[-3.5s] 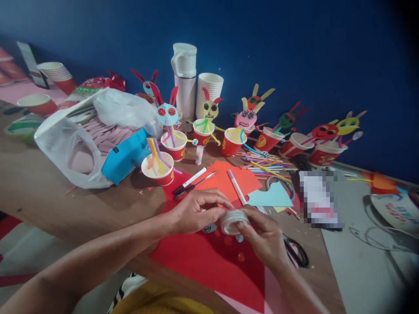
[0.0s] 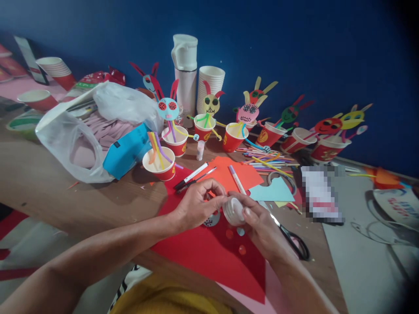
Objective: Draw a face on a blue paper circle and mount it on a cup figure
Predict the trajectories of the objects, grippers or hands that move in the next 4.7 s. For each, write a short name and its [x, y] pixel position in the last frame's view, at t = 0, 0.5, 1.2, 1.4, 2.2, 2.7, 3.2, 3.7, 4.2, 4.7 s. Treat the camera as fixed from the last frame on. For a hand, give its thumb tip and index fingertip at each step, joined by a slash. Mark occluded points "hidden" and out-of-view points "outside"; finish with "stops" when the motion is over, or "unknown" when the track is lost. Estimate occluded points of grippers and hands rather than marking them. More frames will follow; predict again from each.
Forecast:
roll of clear tape: [234, 211] [227, 202] [235, 197] [237, 197] [227, 195] [235, 206] [239, 205] [243, 204] [243, 210] [237, 210]
left hand: [229, 198]/[223, 198] [220, 184]/[216, 186] [219, 183]/[216, 185] [223, 184]/[218, 186] [230, 179]/[221, 182] [219, 175]/[217, 178] [217, 175]/[217, 178] [215, 182]/[213, 186] [227, 193]/[230, 188] [226, 213]/[228, 203]
right hand: [240, 209]/[232, 195] [220, 213]/[225, 184] [228, 197]/[233, 196] [229, 198]/[232, 191] [224, 203]/[222, 185] [230, 197]/[227, 193] [235, 199]/[231, 196] [241, 203]/[236, 204] [243, 211]/[237, 213] [233, 211]/[232, 209]

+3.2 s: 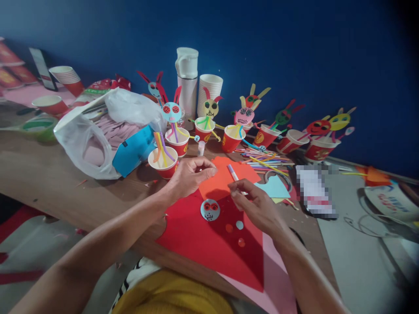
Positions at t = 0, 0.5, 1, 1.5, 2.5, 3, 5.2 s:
roll of clear tape: [237, 199] [241, 198] [241, 203] [236, 203] [237, 193] [236, 193] [225, 171]
black-handled scissors: [293, 234] [293, 234] [293, 234] [293, 234] [293, 234] [293, 234] [309, 251]
left hand: [217, 170]/[217, 173] [215, 177]/[213, 181] [226, 186]/[229, 183] [225, 205]/[227, 196] [229, 202]/[226, 200] [227, 199]/[224, 198] [215, 172]/[213, 173]
right hand: [233, 193]/[230, 191] [239, 196]/[235, 198] [241, 204]/[236, 206] [232, 203]/[231, 202] [229, 202]/[223, 183] [229, 199]/[220, 178] [344, 313]/[296, 248]

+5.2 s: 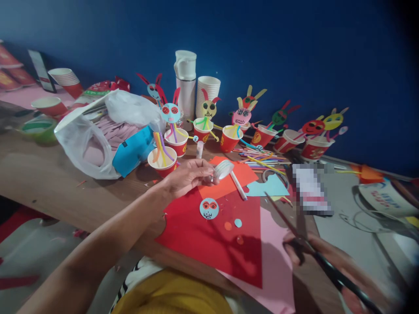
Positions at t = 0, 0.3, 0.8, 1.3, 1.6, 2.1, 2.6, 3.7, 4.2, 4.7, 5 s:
roll of clear tape: [223, 169] [225, 171] [226, 171] [230, 169] [229, 170] [230, 176] [229, 180] [222, 175] [223, 177] [227, 181] [226, 181]
black-handled scissors: [304, 244] [256, 222] [245, 213] [245, 212] [244, 212] [244, 217] [248, 219] [296, 227] [299, 228] [305, 236] [305, 236]
left hand: [214, 171]/[212, 171] [217, 172]/[211, 175] [220, 175]/[215, 177] [220, 174]/[214, 176] [221, 175]/[213, 178] [220, 185]/[213, 183] [221, 187]/[217, 187] [213, 178]/[210, 176] [212, 179]/[211, 178] [223, 190]/[218, 189] [224, 191]/[219, 191]
right hand: [339, 304]/[293, 244] [281, 250]/[248, 223] [262, 237]/[240, 218] [262, 239]/[239, 216] [263, 240]/[237, 213] [260, 241]/[239, 223] [261, 239]/[243, 224] [308, 238]/[298, 222] [311, 234]/[301, 222] [232, 191]/[230, 183] [227, 187]/[226, 182]

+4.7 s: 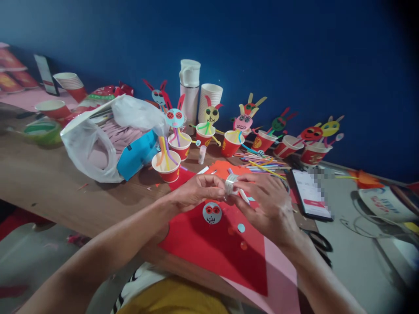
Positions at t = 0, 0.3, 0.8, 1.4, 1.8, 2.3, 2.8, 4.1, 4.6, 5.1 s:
roll of clear tape: [231, 185] [231, 185] [231, 192] [230, 195] [232, 194] [252, 176] hidden hidden hidden [250, 181]
left hand: [228, 194]/[223, 193] [229, 195]/[224, 194] [233, 205]/[227, 205] [227, 200]/[222, 201] [221, 192]/[219, 192] [212, 172]/[212, 172] [221, 182]/[220, 180] [225, 187]/[222, 188] [213, 187]/[216, 187] [215, 195]/[214, 197]
right hand: [236, 194]/[235, 187] [232, 190]/[230, 186] [239, 186]/[236, 191] [250, 172]/[244, 171] [240, 187]/[237, 184] [260, 171]/[260, 175] [247, 174]/[243, 178] [236, 177]/[234, 180] [234, 175]/[228, 174] [221, 191]/[221, 192]

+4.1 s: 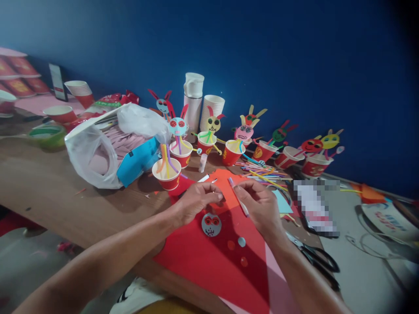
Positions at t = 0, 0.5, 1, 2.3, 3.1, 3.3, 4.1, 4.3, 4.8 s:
left hand: [226, 197]/[222, 198] [213, 196]/[216, 197] [215, 205]/[214, 207] [203, 200]/[205, 204] [204, 219]/[203, 219] [206, 220]/[204, 214] [205, 220]/[205, 214] [205, 223]/[206, 216] [201, 231]/[203, 220]
right hand: [237, 188]/[235, 190] [235, 185]/[229, 183] [221, 201]/[222, 202] [257, 180]/[256, 184] [249, 186]/[248, 182] [235, 193]/[235, 186] [221, 214]/[217, 200] [219, 218]/[216, 202] [216, 227]/[212, 209]

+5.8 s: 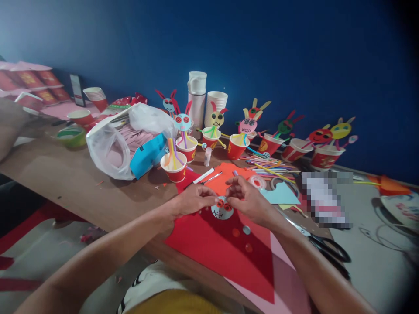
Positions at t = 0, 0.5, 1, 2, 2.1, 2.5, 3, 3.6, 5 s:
left hand: [220, 199]/[217, 203] [228, 203]/[220, 205] [227, 205]/[219, 206] [226, 204]/[218, 206] [226, 204]/[218, 206] [225, 204]/[217, 206] [224, 204]/[217, 207] [224, 205]/[217, 207] [221, 203]/[216, 204]

